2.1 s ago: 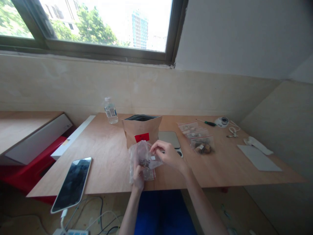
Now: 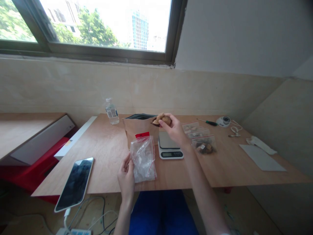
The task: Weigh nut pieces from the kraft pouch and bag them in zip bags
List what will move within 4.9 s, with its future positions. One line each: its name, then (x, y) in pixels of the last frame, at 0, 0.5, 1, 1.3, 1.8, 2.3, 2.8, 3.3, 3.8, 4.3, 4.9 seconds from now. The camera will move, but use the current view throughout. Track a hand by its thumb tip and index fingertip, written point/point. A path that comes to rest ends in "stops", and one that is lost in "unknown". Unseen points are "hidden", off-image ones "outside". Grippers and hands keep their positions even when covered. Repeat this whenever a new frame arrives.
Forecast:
clear zip bag with red seal: (143, 157) (143, 156) (143, 157) (143, 158) (145, 159) (154, 154) (149, 163) (146, 164) (146, 160) (145, 164) (139, 163)
clear zip bag with red seal: (204, 145) (204, 145) (204, 145) (204, 145) (204, 145) (204, 145) (204, 145) (204, 145) (204, 145) (204, 145) (182, 149)
handful of brown nut pieces: (161, 120) (148, 114) hidden hidden hidden hidden hidden hidden hidden hidden hidden
left hand: (133, 159)/(131, 153) (132, 159)/(130, 153) (132, 159)/(130, 153) (132, 159)/(131, 153) (135, 159)/(133, 153) (142, 160)/(139, 151) (144, 159)/(142, 156) (138, 157)/(137, 155) (145, 159)/(144, 149) (152, 166)/(151, 154) (153, 158)/(155, 151)
right hand: (158, 121)/(159, 118) (146, 116)/(144, 113) (142, 115)/(139, 115) (141, 117)/(136, 113) (151, 120)/(147, 115) (162, 134)/(160, 137) (151, 158)/(151, 151) (150, 165)/(150, 161) (147, 166)/(150, 155) (194, 146)/(200, 141) (190, 147)/(186, 146)

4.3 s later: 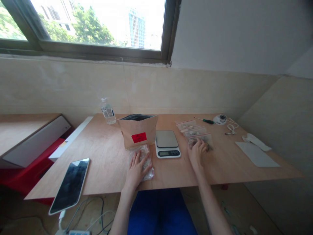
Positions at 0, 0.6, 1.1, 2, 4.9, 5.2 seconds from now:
clear zip bag with red seal: (142, 163) (134, 163) (134, 163) (134, 163) hidden hidden
clear zip bag with red seal: (201, 143) (176, 148) (149, 168) (149, 164) (140, 151) (139, 150)
handful of brown nut pieces: hidden hidden hidden hidden (134, 115) (141, 121)
left hand: (149, 165)/(148, 153) (149, 157)/(151, 150) (151, 160)/(149, 164) (151, 161)/(151, 168) (133, 155)/(140, 151) unknown
right hand: (191, 145)/(197, 139) (186, 146)/(182, 145) (159, 154)/(159, 153) (152, 162)/(150, 166) (132, 117)/(129, 111) (137, 120)/(135, 120)

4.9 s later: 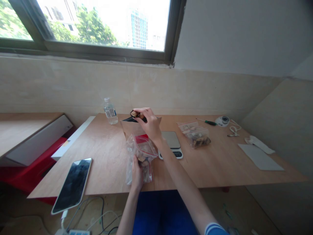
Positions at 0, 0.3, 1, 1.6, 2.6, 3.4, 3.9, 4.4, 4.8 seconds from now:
handful of brown nut pieces: (137, 116) (145, 121) hidden hidden hidden hidden hidden hidden hidden
handful of brown nut pieces: hidden hidden (143, 153) (145, 150) (145, 127) hidden hidden hidden hidden
right hand: (135, 117)/(132, 111) (140, 121)/(138, 120) (143, 154)/(142, 153) (145, 156)/(143, 150) (144, 130)/(145, 121) (156, 124)/(149, 121) (143, 155)/(142, 155) (143, 158)/(143, 156) (145, 153)/(143, 151)

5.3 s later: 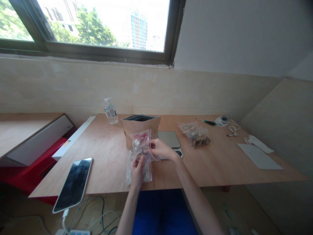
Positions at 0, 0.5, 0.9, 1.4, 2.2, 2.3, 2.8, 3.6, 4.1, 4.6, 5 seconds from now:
clear zip bag with red seal: (143, 146) (141, 145) (141, 145) (141, 145) (139, 143) (138, 145) (138, 146) (148, 156) (142, 163) (140, 164) (140, 165)
clear zip bag with red seal: (199, 138) (199, 138) (199, 138) (199, 138) (199, 138) (199, 138) (199, 138) (199, 138) (199, 138) (201, 139) (201, 149)
handful of brown nut pieces: (146, 150) (152, 125) (139, 117) hidden hidden hidden hidden hidden hidden hidden hidden
dark nut slice: hidden (141, 151) (141, 151) (141, 152) (151, 141) (150, 129) hidden hidden hidden hidden hidden
left hand: (143, 156)/(142, 151) (140, 156)/(138, 153) (141, 156)/(138, 152) (142, 157)/(140, 153) (136, 156)/(137, 151) (134, 157)/(133, 152) (134, 159)/(132, 153) (142, 160)/(143, 156) (135, 158)/(131, 158) (147, 164)/(145, 155) (150, 159)/(151, 150)
right hand: (143, 152)/(142, 151) (148, 125)/(150, 120) (135, 118)/(133, 116) (157, 129)/(149, 130) (151, 143)/(150, 141) (153, 129)/(152, 127) (150, 118)/(146, 115) (156, 141)/(155, 141) (184, 141)/(186, 137) (200, 146)/(200, 139) (205, 155)/(211, 152)

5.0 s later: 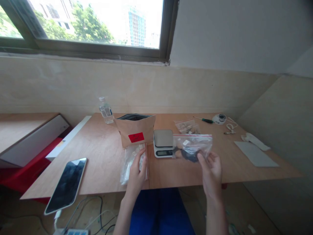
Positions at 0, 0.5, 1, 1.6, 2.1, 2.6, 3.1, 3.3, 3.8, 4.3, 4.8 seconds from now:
clear zip bag with red seal: (192, 148) (159, 159) (152, 165) (152, 165) (153, 165) (150, 164) (149, 164) (150, 163) (160, 156) (140, 147) (138, 148)
left hand: (145, 158)/(146, 150) (156, 160)/(154, 162) (151, 160)/(153, 162) (156, 160)/(157, 167) (156, 162)/(157, 168) (153, 163)/(154, 166) (151, 160)/(150, 169) (152, 162)/(151, 170) (150, 162)/(150, 171) (142, 154)/(135, 146) (140, 154)/(138, 145)
right hand: (199, 154)/(206, 151) (169, 156)/(179, 148) (155, 164)/(154, 160) (159, 162)/(156, 161) (158, 163)/(157, 164) (156, 165)/(153, 162) (153, 165)/(152, 165) (154, 165)/(154, 166) (177, 144)/(176, 145) (156, 139)/(154, 136) (144, 153)/(133, 144)

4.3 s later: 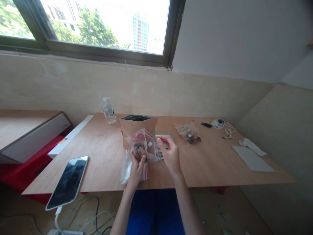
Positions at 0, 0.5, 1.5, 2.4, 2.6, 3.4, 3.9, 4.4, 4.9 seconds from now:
clear zip bag with red seal: (144, 146) (142, 147) (140, 151) (136, 152) (136, 152) (137, 149) (143, 146) (144, 146) (145, 149)
handful of brown and dark nut pieces: hidden (144, 147) (146, 149) (142, 108) (138, 116) hidden hidden hidden hidden
handful of tan and dark nut pieces: hidden hidden hidden (137, 157) (137, 156) (138, 155) (141, 153) (143, 151) (145, 152)
left hand: (143, 154)/(136, 146) (140, 154)/(139, 145) (133, 155)/(136, 149) (130, 155)/(135, 153) (130, 155)/(135, 154) (135, 160)/(131, 149) (141, 157)/(135, 146) (142, 157)/(140, 150) (139, 157)/(136, 149)
right hand: (158, 139)/(156, 136) (145, 153)/(135, 144) (145, 149)/(143, 143) (141, 111)/(144, 104) (135, 120)/(134, 114) (147, 139)/(140, 142) (145, 154)/(143, 148) (144, 153)/(144, 148) (142, 156)/(140, 149)

